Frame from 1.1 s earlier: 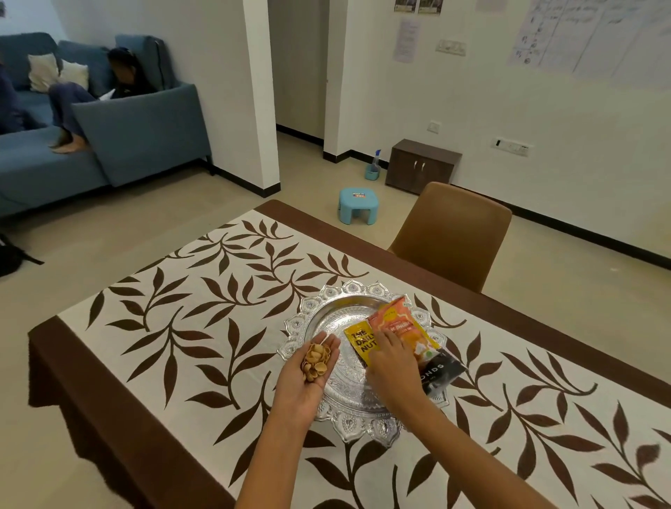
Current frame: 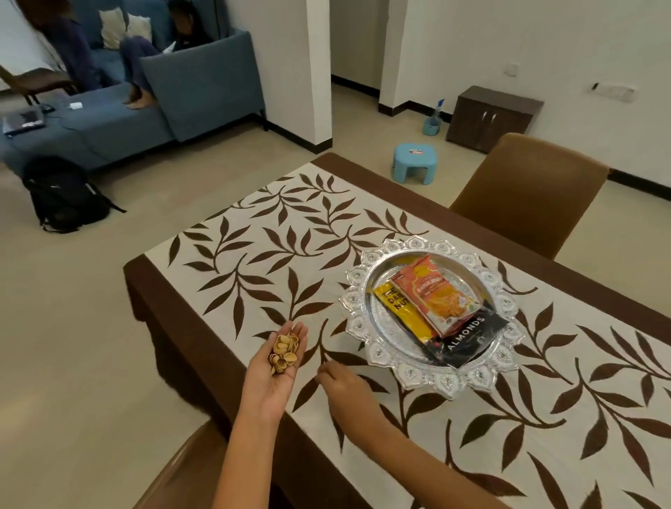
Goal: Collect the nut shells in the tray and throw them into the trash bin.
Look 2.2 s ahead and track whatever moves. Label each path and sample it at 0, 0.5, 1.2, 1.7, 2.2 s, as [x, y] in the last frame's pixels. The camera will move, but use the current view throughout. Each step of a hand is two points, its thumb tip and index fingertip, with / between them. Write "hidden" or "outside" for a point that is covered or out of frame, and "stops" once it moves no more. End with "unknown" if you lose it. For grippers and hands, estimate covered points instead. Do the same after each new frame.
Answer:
handful of nut shells: [284, 354] [275, 397] outside hidden hidden
left hand: [285, 331]/[300, 323] [270, 377]/[291, 367] outside unknown
right hand: [333, 393]/[317, 373] [320, 390]/[317, 386] outside unknown

